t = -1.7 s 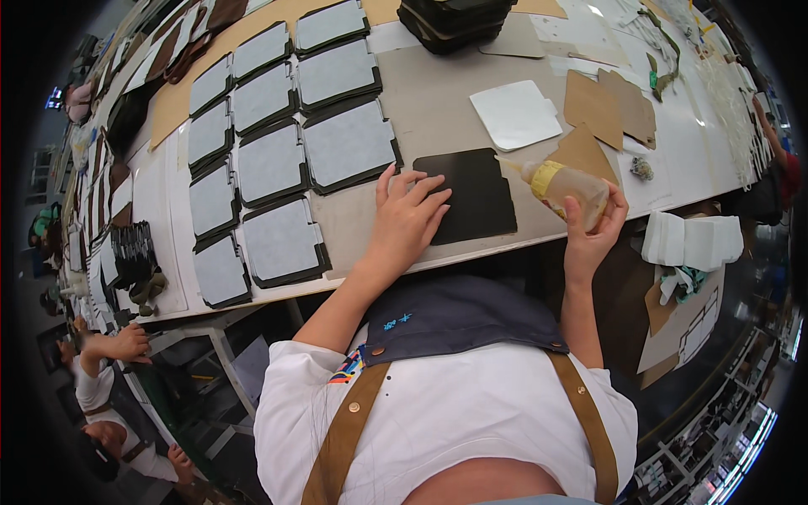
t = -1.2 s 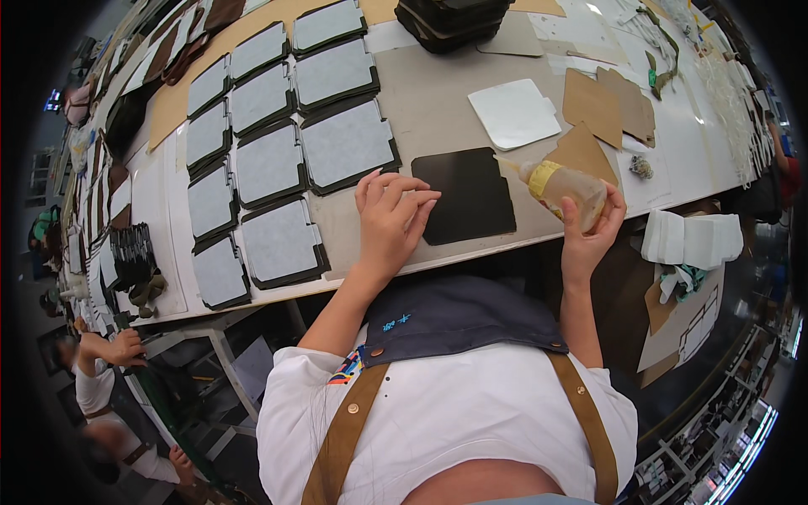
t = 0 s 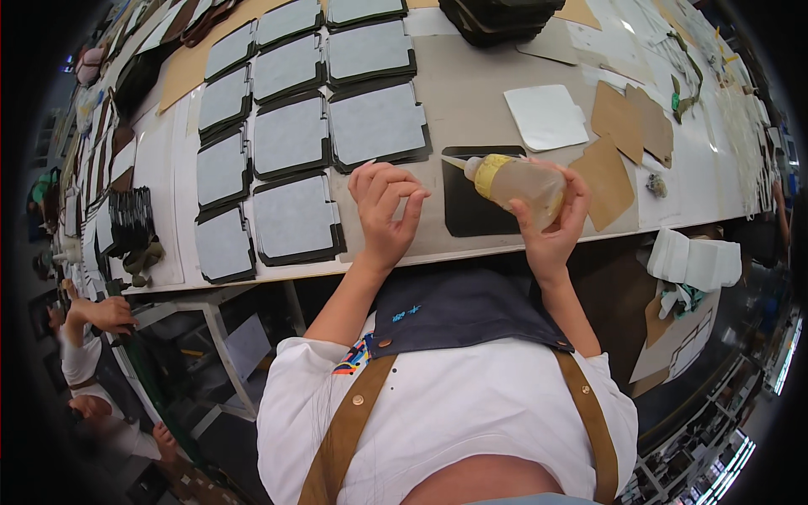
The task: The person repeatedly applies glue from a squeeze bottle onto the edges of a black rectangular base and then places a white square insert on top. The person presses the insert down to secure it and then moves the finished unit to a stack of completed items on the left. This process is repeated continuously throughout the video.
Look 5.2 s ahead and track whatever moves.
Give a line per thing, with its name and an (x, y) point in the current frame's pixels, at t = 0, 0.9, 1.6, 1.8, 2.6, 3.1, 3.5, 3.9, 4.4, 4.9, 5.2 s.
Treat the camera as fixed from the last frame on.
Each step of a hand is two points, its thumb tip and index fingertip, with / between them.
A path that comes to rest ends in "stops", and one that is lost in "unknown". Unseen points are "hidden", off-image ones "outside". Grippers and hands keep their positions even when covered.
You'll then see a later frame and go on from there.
glue squeeze bottle with yellow label: (515, 184) (526, 159) (609, 156) (601, 149) (599, 169) (604, 180) (603, 191) (602, 196) (615, 250) (582, 278) (564, 279)
left hand: (424, 190)/(420, 196) (418, 182)/(417, 188) (416, 181)/(414, 188) (416, 179)/(412, 187) stops
right hand: (509, 202)/(559, 164) (533, 170)/(548, 119) (643, 163)/(628, 133) (622, 153)/(630, 126) (612, 177)/(624, 138) (613, 191)/(629, 149) (615, 205)/(627, 159) (613, 210)/(623, 162) (636, 268)/(640, 235) (579, 298)/(618, 275) (552, 301)/(600, 277)

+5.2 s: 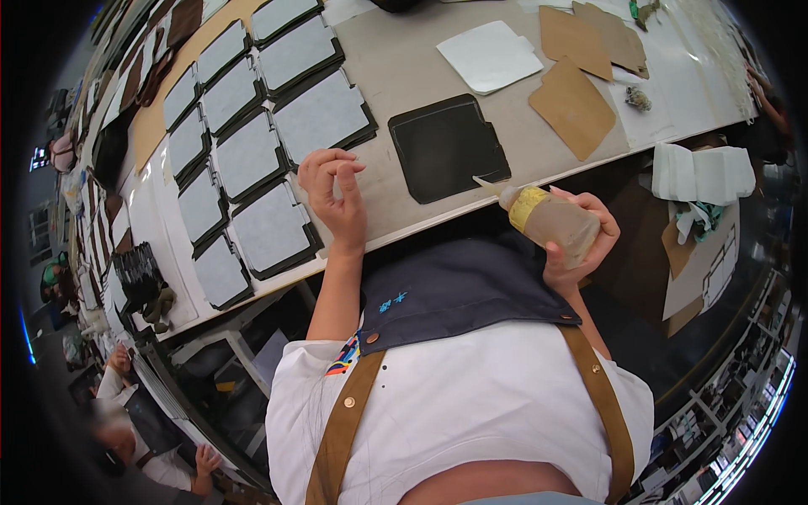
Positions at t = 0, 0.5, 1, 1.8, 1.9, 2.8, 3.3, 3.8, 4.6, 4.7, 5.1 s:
glue squeeze bottle with yellow label: (550, 221) (493, 224) (618, 140) stops
white square insert: (489, 57) (489, 57) (489, 57) (484, 51) (486, 51) outside (443, 91) (467, 152) (448, 149) stops
left hand: (348, 161)/(356, 172) (348, 160)/(357, 171) (351, 160)/(359, 171) (465, 98)/(468, 80) (471, 95)/(475, 74) (489, 51)/(490, 28) (409, 70)/(439, 72) (428, 151)/(402, 106) (416, 163)/(410, 141) stops
right hand: (541, 248)/(592, 210) (499, 263)/(541, 199) (631, 149)/(653, 148) (489, 69)/(495, 72) (493, 67)/(496, 72) (601, 27)/(604, 24) (504, 97)/(533, 54) (496, 130)/(494, 131) (474, 125)/(485, 124) (474, 126)/(484, 124) (480, 130)/(485, 112)

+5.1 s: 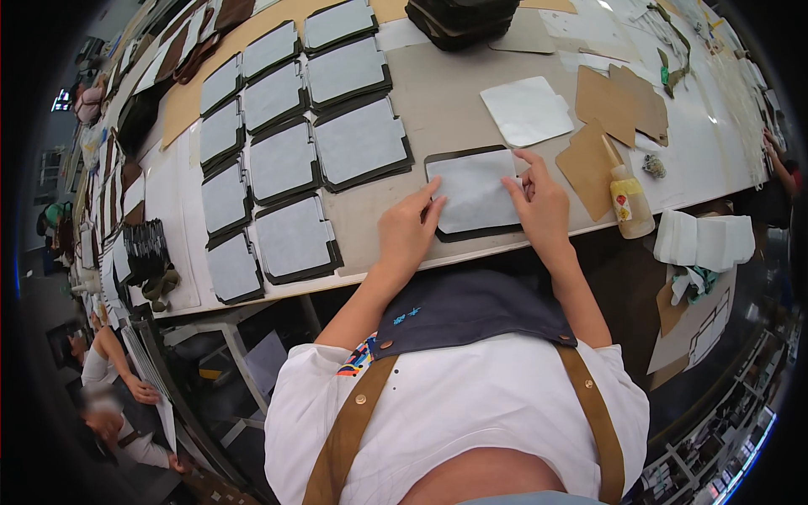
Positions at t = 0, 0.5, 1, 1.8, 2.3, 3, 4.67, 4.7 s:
left hand: (443, 201)/(438, 178) (440, 202)/(436, 182) (439, 202)/(436, 180) (424, 198)/(426, 178) (448, 219)/(442, 177) (446, 254)/(447, 197) (413, 234)/(418, 229) (413, 234)/(418, 230)
right hand: (507, 180)/(513, 163) (509, 181)/(508, 167) (509, 182)/(508, 164) (519, 178)/(516, 157) (518, 213)/(515, 187) (507, 238)/(528, 184) (523, 231)/(521, 232) (523, 231)/(521, 232)

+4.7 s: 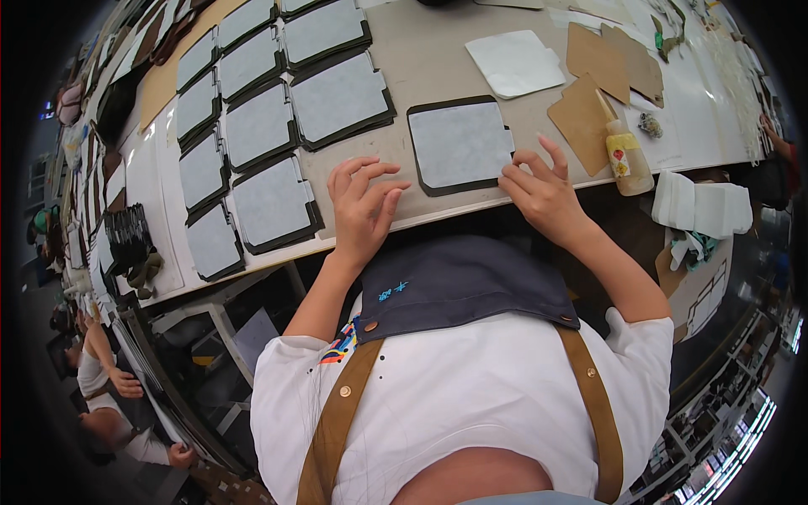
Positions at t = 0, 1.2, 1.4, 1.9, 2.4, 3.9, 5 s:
glue squeeze bottle with yellow label: (627, 160) (627, 160) (627, 160) (627, 160) (627, 160) (627, 160) (579, 139)
black rectangular base: (461, 145) (461, 145) (461, 145) (461, 145) (461, 161) outside outside
white square insert: (461, 145) (461, 145) (461, 145) (461, 145) (463, 159) outside outside
left hand: (397, 190)/(402, 186) (395, 189)/(400, 186) (394, 189)/(399, 185) (393, 183)/(400, 187) (432, 158)/(404, 120) (311, 5)/(317, 5) (419, 161)/(424, 147)
right hand: (515, 186)/(514, 186) (512, 187)/(510, 186) (511, 188)/(509, 186) (511, 183)/(508, 180) (508, 203)/(506, 198) (640, 166)/(661, 161) (589, 151)/(619, 130)

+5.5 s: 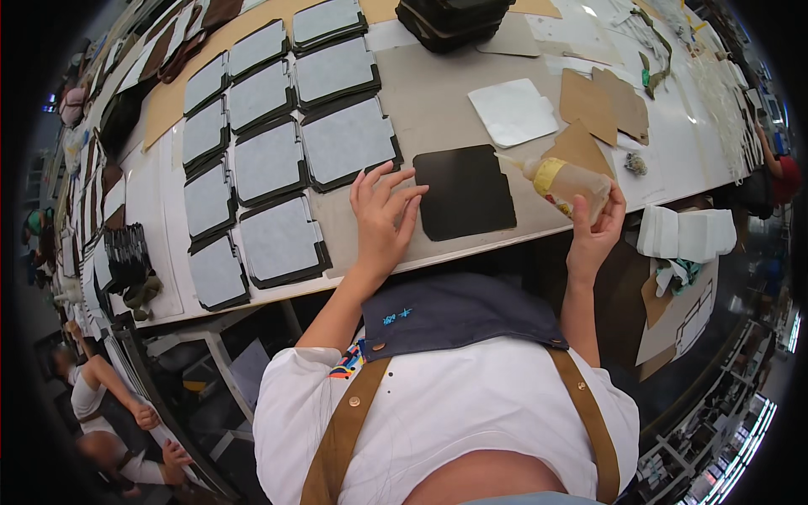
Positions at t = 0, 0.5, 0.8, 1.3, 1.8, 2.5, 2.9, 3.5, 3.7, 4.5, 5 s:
glue squeeze bottle with yellow label: (569, 187) (569, 186) (570, 187) (566, 190) (535, 191) (493, 175) (497, 145) (498, 166) (502, 187) (576, 136) (570, 143)
right hand: (574, 196)/(604, 178) (573, 194)/(604, 178) (573, 196)/(603, 178) (567, 196)/(600, 178) (532, 203)/(572, 176) (497, 191)/(531, 142) (509, 157)/(521, 101) (511, 177)/(512, 119) (515, 197)/(513, 137) (587, 141)/(597, 106) (576, 149)/(587, 107)

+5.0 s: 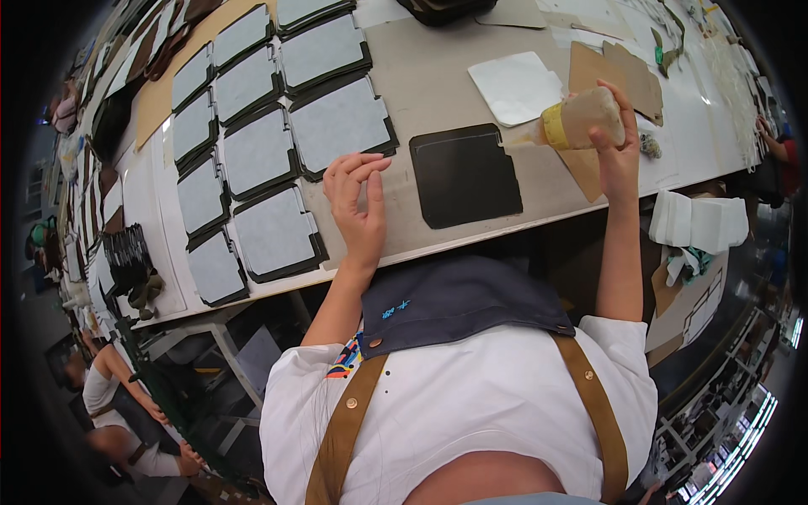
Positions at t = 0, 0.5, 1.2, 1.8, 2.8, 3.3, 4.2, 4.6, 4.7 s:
glue squeeze bottle with yellow label: (581, 122) (584, 143) (592, 163) (589, 174) (570, 262) (511, 270) (637, 192) stops
left hand: (378, 173)/(386, 166) (378, 174)/(386, 166) (376, 174)/(385, 165) (377, 173)/(385, 165) (375, 173)/(384, 164) (378, 173)/(385, 165) (384, 175)/(392, 165) (457, 143)/(466, 128) (474, 133)/(483, 118)
right hand: (587, 130)/(599, 84) (589, 161)/(606, 103) (597, 182)/(610, 121) (594, 194)/(606, 133) (554, 280)/(608, 255) (484, 298)/(549, 256) (596, 163)/(623, 150) (515, 114)/(517, 113) (516, 108)/(521, 110)

